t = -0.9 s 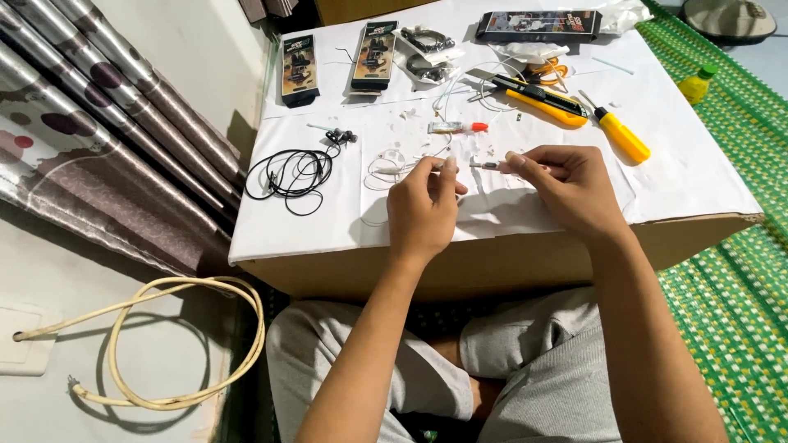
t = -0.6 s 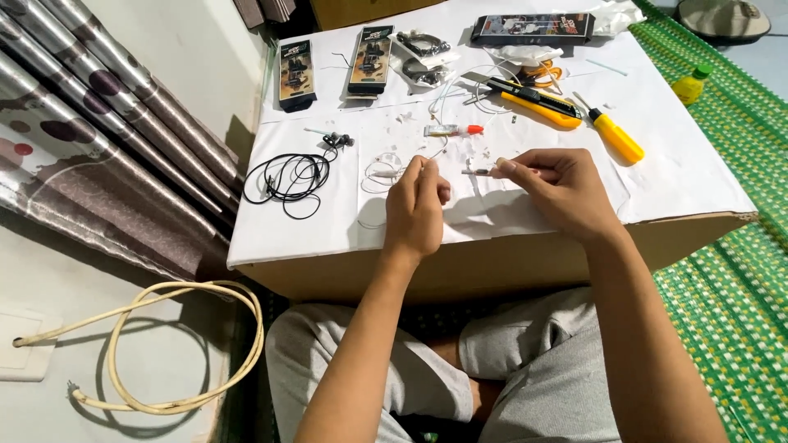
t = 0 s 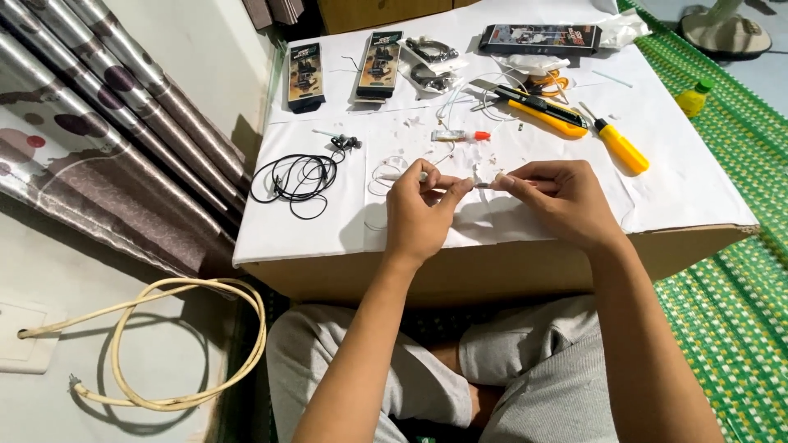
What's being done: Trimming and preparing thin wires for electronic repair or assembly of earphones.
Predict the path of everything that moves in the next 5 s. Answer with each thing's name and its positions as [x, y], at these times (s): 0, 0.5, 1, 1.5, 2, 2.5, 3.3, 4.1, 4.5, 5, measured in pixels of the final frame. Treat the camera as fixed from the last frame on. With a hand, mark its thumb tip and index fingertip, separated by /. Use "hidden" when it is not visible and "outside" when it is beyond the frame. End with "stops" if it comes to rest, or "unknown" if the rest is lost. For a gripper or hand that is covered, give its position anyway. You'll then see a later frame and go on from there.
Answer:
small thin metal blade tool: [495, 186] [493, 183] [495, 186] [501, 171] [502, 151] [471, 153] [460, 172] stops
left hand: [474, 181]/[436, 193] [472, 179]/[429, 191] [476, 182]/[434, 194] [479, 182]/[439, 193] [447, 184]/[456, 181] [447, 176]/[466, 180] [456, 168]/[476, 181] [460, 165]/[466, 178] stops
right hand: [504, 183]/[504, 188] [506, 181]/[506, 187] [507, 179]/[506, 189] [522, 165]/[514, 178] [526, 167]/[514, 164] [492, 166]/[478, 159] [477, 191]/[466, 169] [481, 187]/[470, 172] [486, 184]/[472, 173] [487, 183]/[474, 170]

